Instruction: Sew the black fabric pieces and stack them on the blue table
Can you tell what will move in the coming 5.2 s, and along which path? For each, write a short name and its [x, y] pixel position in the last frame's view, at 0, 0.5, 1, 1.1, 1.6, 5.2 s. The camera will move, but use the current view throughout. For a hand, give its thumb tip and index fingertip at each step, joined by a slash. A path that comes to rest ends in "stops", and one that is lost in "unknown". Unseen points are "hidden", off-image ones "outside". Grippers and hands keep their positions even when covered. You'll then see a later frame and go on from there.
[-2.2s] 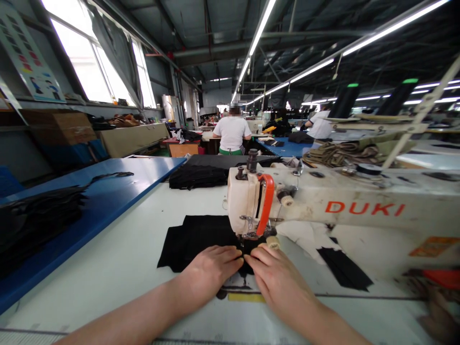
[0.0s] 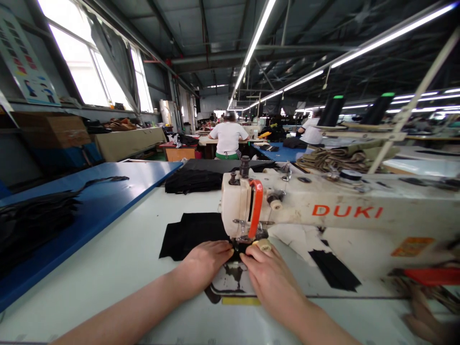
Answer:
black fabric piece: [201, 235] [202, 234] [200, 233] [191, 247] [162, 258] outside
left hand: [227, 260]/[236, 255] [226, 258]/[236, 253] [225, 260]/[234, 256] [214, 275]/[226, 270] [160, 290]/[185, 274] outside/[141, 318]
right hand: [251, 265]/[240, 262] [251, 266]/[240, 259] [253, 265]/[241, 260] [253, 266]/[243, 267] [260, 264]/[254, 266] [188, 341]/[171, 339]

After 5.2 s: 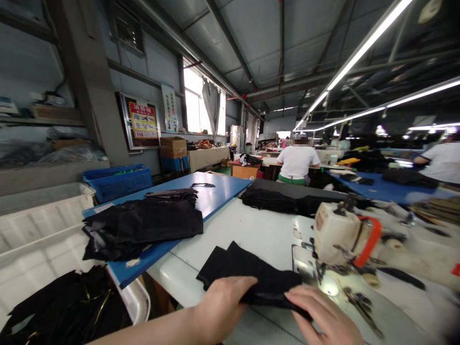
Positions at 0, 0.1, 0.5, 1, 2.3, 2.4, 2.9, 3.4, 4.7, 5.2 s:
black fabric piece: [248, 275] [262, 279] [280, 313] [244, 328] [268, 294] [267, 295] [268, 301] [268, 302] [274, 313] [273, 312]
left hand: [250, 300]/[260, 284] [249, 287]/[262, 282] [282, 315]/[291, 308] [278, 315]/[273, 334] [306, 280]/[304, 285] [305, 280]/[304, 285] [304, 280]/[304, 285] [304, 277]/[303, 280] [306, 285]/[307, 286] [308, 285]/[308, 284]
right hand: [304, 313]/[290, 304] [312, 326]/[288, 313] [285, 323]/[276, 288] outside/[312, 300] [420, 305]/[420, 316] [420, 307]/[418, 319] [446, 311]/[429, 310] [398, 331]/[376, 317] [329, 323]/[318, 312] [331, 324]/[317, 309]

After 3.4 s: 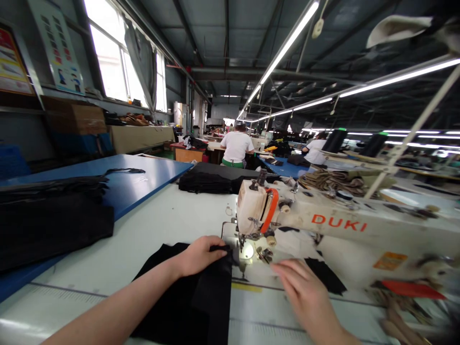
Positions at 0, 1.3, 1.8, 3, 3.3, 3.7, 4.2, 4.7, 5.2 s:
black fabric piece: [188, 292] [195, 299] [194, 298] [199, 295] [202, 283] [200, 279] [201, 280] [203, 266] [205, 266]
left hand: [226, 252]/[225, 254] [228, 258]/[230, 257] [230, 257]/[231, 255] [234, 272]/[244, 263] [234, 265]/[244, 257] [235, 263]/[245, 255] [235, 263]/[244, 256] [235, 255]/[244, 250] [235, 252]/[243, 247]
right hand: [283, 271]/[273, 266] [242, 285]/[235, 278] [243, 285]/[234, 276] [250, 264]/[245, 269] [252, 258]/[249, 264] [251, 256]/[247, 260] [252, 256]/[247, 261] [254, 258]/[246, 260] [256, 257]/[251, 262]

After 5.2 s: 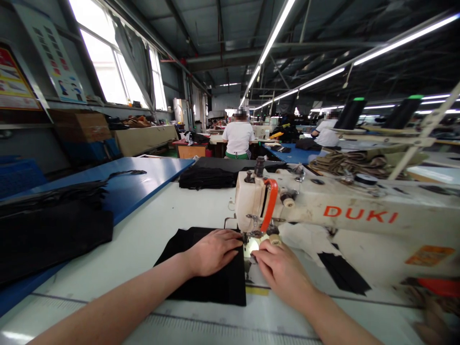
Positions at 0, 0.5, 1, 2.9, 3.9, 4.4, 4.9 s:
black fabric piece: [204, 268] [175, 318] [145, 332] [192, 271] [181, 256] [183, 252] [184, 253]
left hand: [237, 252]/[246, 245] [192, 261]/[207, 245] [160, 293]/[157, 286] [147, 277]/[157, 241] [193, 283]/[208, 270] [195, 283]/[209, 267] [196, 283]/[210, 268]
right hand: [260, 256]/[255, 262] [250, 279]/[241, 276] [209, 321]/[205, 329] [213, 260]/[212, 258] [303, 239]/[293, 236] unknown

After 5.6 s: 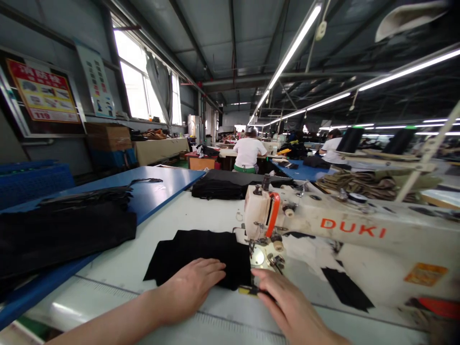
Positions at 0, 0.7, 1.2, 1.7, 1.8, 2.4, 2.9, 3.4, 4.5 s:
black fabric piece: [201, 255] [224, 247] [224, 245] [224, 244] [223, 243] [224, 243] [225, 244] [228, 244] [224, 244]
left hand: [208, 283]/[230, 276] [242, 274]/[257, 268] [241, 272]/[255, 267] [242, 249]/[248, 253] [242, 249]/[248, 252] [242, 252]/[252, 253] [243, 265]/[254, 266] [245, 270]/[255, 267] [246, 269]/[255, 266]
right hand: [266, 294]/[259, 294] [272, 273]/[265, 272] [274, 278]/[269, 283] [269, 270]/[257, 267] [269, 268]/[257, 265] [271, 274]/[255, 265] [269, 277]/[263, 284] [283, 262]/[276, 259] [265, 270]/[254, 264]

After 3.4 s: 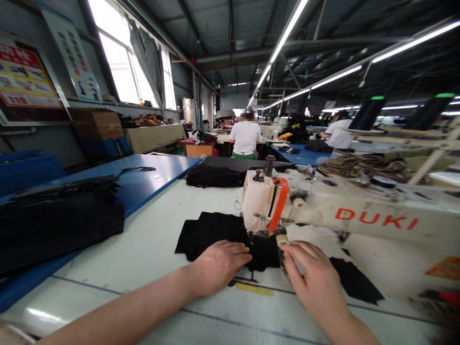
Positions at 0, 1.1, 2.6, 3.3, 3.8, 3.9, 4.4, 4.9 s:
black fabric piece: [224, 237] [219, 236] [219, 235] [219, 234] [220, 234] [220, 233] [221, 227] [222, 224]
left hand: [243, 265]/[254, 261] [244, 263]/[254, 259] [243, 264]/[255, 258] [243, 262]/[255, 258] [242, 263]/[252, 260] [243, 261]/[252, 258] [243, 253]/[252, 251] [244, 250]/[252, 248]
right hand: [286, 256]/[278, 252] [265, 265]/[253, 257] [264, 265]/[256, 261] [265, 267]/[254, 263] [265, 268]/[253, 261] [265, 266]/[253, 260] [264, 262]/[253, 250] [264, 260]/[254, 249]

